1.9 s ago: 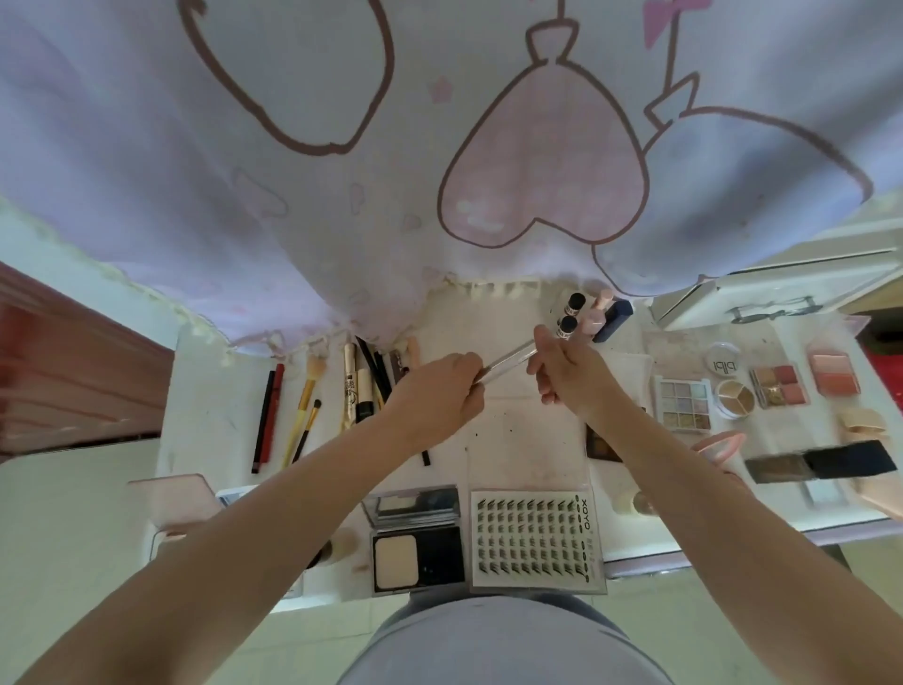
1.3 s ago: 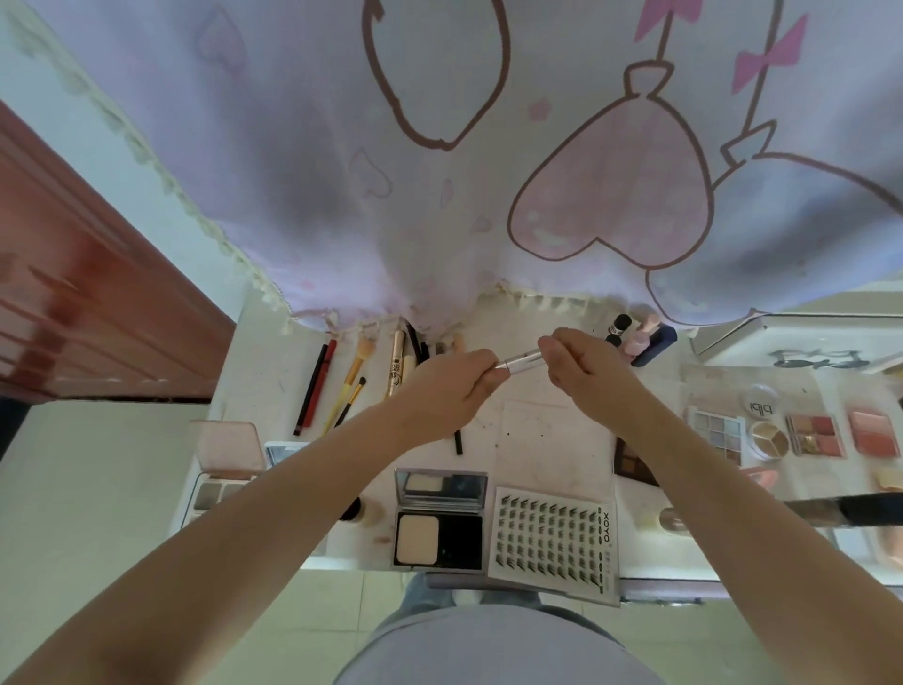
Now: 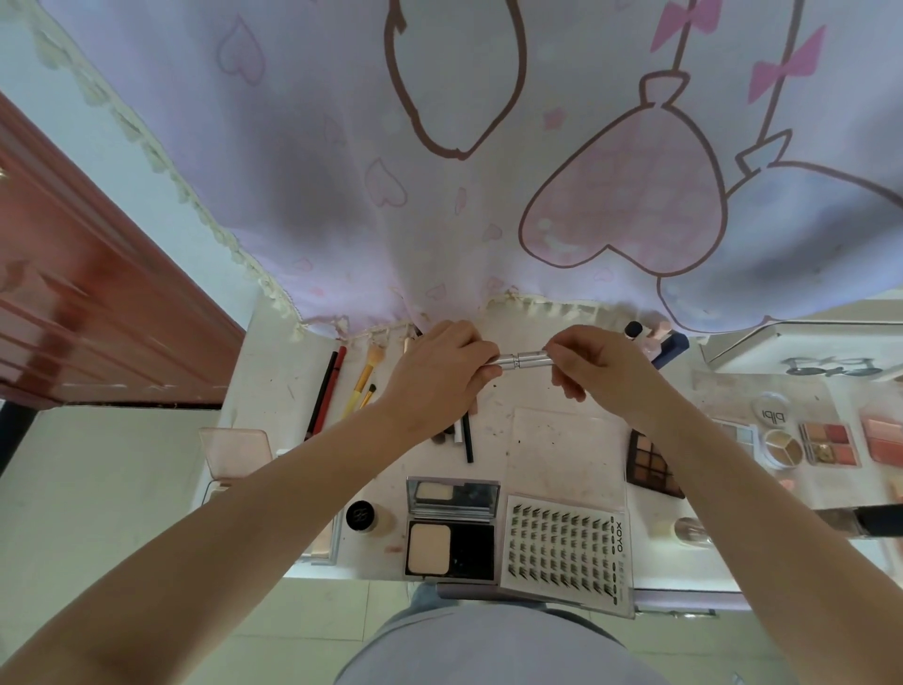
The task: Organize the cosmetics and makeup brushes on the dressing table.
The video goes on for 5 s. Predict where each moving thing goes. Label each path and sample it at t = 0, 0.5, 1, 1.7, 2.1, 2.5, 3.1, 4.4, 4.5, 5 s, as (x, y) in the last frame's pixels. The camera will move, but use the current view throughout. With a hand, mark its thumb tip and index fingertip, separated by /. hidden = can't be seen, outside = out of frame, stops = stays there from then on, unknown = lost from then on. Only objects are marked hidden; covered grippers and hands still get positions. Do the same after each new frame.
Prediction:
slim silver cosmetic tube: (514, 362) (513, 356) (525, 360) (532, 345) (403, 361) (373, 385) (365, 379) (368, 377) (369, 377) (363, 366)
left hand: (497, 367)/(487, 374) (490, 370)/(483, 366) (512, 356)/(509, 349) (522, 364)/(508, 372) (394, 385)/(382, 396) (354, 407)/(351, 412) (377, 405)/(363, 406) (373, 391)/(363, 404) (370, 400)/(359, 405) (382, 381)/(377, 371)
right hand: (543, 346)/(542, 361) (544, 359)/(538, 335) (552, 364)/(548, 346) (578, 408)/(573, 388) (490, 392)/(494, 359) (487, 397)/(493, 361) (492, 399)/(493, 361) (493, 407)/(493, 362) (490, 409)/(494, 363) (473, 388)/(485, 390)

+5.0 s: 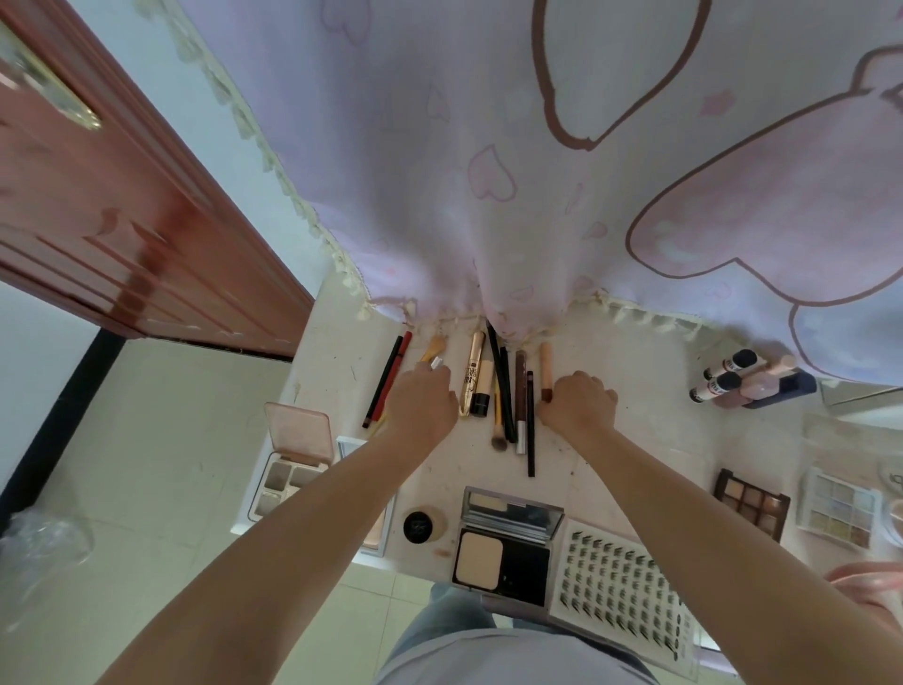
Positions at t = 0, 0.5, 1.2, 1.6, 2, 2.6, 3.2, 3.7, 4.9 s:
slim silver cosmetic tube: (435, 366) (431, 395) stops
peach lip gloss with brown cap: (546, 371) (581, 373) (797, 347) (806, 312) (840, 324) (846, 317) (826, 327) (801, 362) (490, 362)
left hand: (449, 380)/(444, 367) (574, 380)/(562, 367) (761, 349)/(733, 350) (754, 300)/(721, 277) (740, 328)/(714, 310) (712, 313)/(697, 296) (678, 325)/(678, 299) (661, 344)/(662, 324) (472, 372)/(448, 388)
right hand: (544, 398)/(556, 400) (611, 353)/(615, 380) (874, 264)/outside (863, 294)/outside outside outside (863, 290)/(867, 292) (835, 315)/(826, 348) (596, 392)/(598, 378)

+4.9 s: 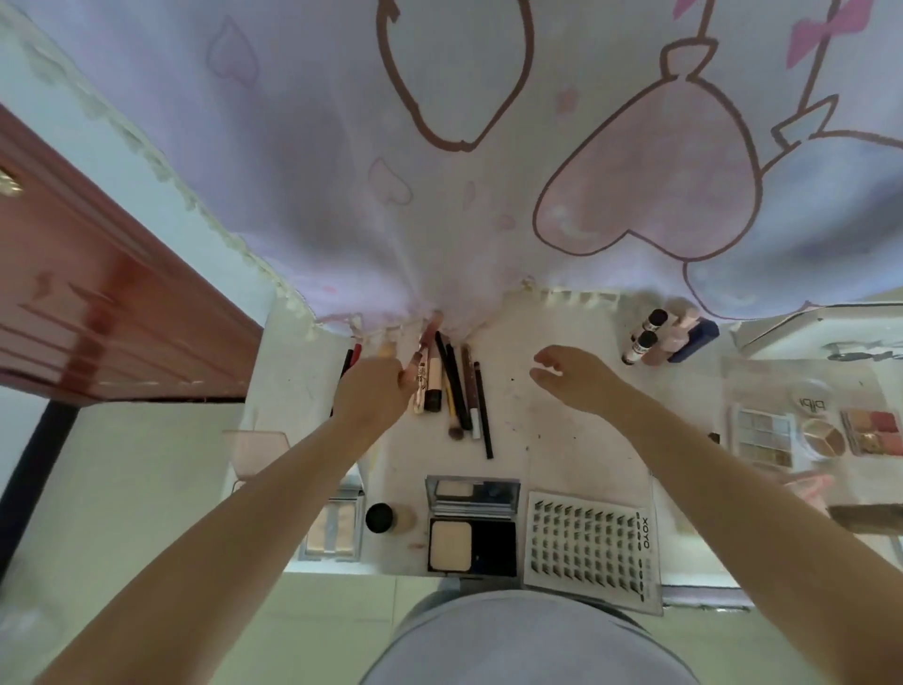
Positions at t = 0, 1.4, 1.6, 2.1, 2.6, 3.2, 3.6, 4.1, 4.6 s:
peach lip gloss with brown cap: (420, 349) (385, 370) (380, 378) stops
thin black eyeliner pencil: (483, 410) (495, 378) (491, 362) (534, 327) (528, 333) (493, 329) (493, 338) (423, 359) (380, 398)
left hand: (414, 366)/(395, 385) (415, 393)/(408, 367) (485, 369)/(479, 331) (525, 323)/(501, 326) (525, 321)/(501, 330) (486, 322)/(458, 350) (486, 330)/(457, 352) (415, 357)/(416, 352) (392, 405)/(386, 412)
right hand: (531, 366)/(533, 355) (506, 388)/(510, 383) (530, 330)/(527, 338) (585, 280)/(572, 283) (577, 290)/(569, 292) (591, 270)/(587, 289) (569, 281)/(562, 301) (496, 325)/(484, 328) (471, 421)/(479, 397)

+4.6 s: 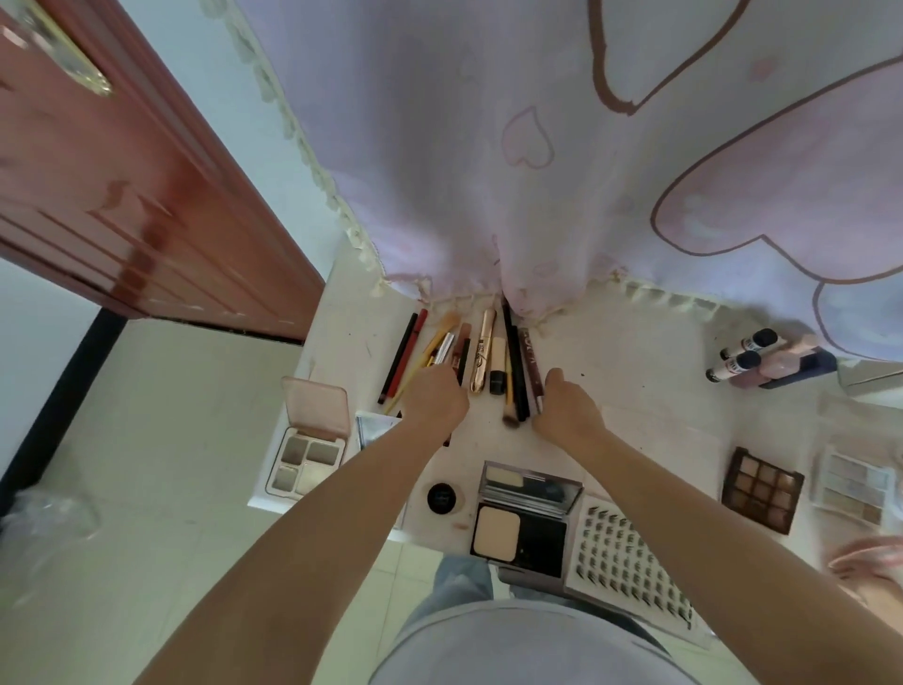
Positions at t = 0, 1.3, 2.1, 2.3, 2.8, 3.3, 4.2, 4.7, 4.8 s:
thin black eyeliner pencil: (459, 376) (457, 433) stops
brown lip tint with white cap: (533, 371) (620, 389) (742, 374) (747, 340) (784, 356) (765, 359) (694, 346) (631, 330) (617, 326)
left hand: (457, 381)/(448, 387) (566, 386)/(566, 352) (675, 352)/(658, 378) (694, 317)/(649, 306) (712, 338)/(658, 330) (693, 337)/(642, 326) (632, 330)/(590, 327) (586, 320)/(549, 327) (578, 323)/(540, 329)
right hand: (536, 412)/(546, 388) (660, 357)/(654, 370) (785, 319)/(784, 329) (787, 310)/(791, 331) (798, 322)/(779, 348) (783, 304)/(765, 362) (711, 319)/(711, 320) (653, 299)/(646, 266) (647, 277)/(638, 315)

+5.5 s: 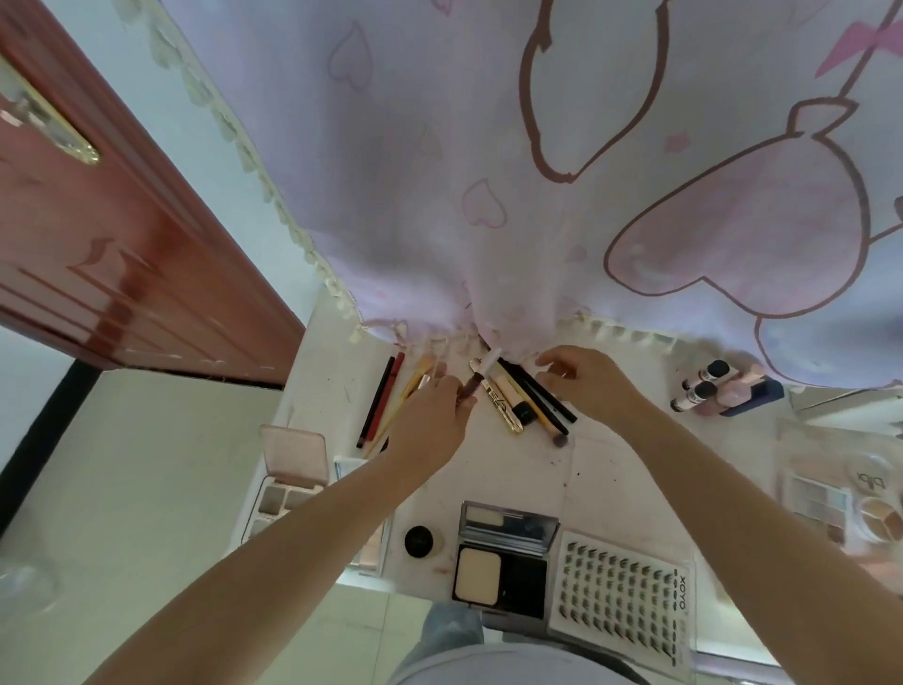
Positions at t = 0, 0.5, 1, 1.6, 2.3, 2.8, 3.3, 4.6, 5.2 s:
brown lip tint with white cap: (471, 384) (448, 398) (450, 421) (454, 463) stops
gold mascara tube: (498, 401) (491, 394) (501, 382) (668, 244) hidden hidden hidden hidden hidden
left hand: (472, 385)/(461, 381) (449, 421)/(438, 409) (499, 378)/(510, 392) (659, 260)/(632, 269) unknown
right hand: (536, 370)/(527, 359) (502, 418)/(516, 418) (524, 411)/(532, 423) (758, 173)/(717, 225) unknown

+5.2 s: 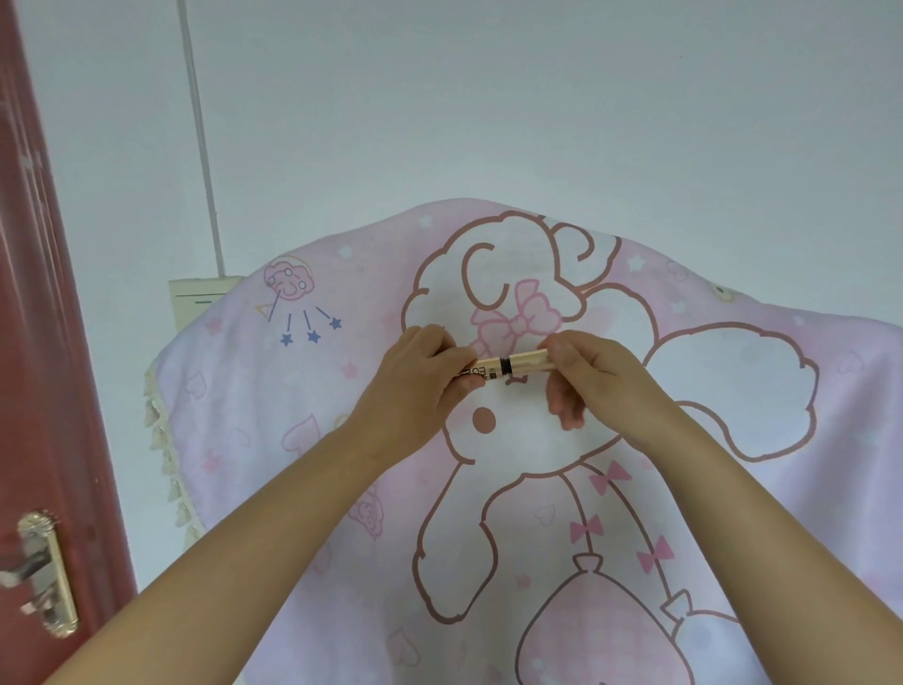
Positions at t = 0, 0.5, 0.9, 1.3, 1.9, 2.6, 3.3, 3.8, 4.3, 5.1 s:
gold mascara tube: (498, 367) (489, 432) (450, 666) outside outside outside stops
beige concealer with black cap: outside outside outside outside outside outside outside (522, 675) outside (524, 668)
left hand: (481, 375)/(468, 377) (484, 434)/(462, 431) (448, 670)/(427, 680) outside outside (490, 679)/outside outside outside outside outside/(497, 678)
right hand: (539, 338)/(525, 365) (525, 413)/(513, 412) (480, 660)/(462, 605) outside outside (522, 663)/outside (540, 654)/outside (539, 634)/(547, 680) (544, 644)/(553, 683) (549, 635)/(551, 664)

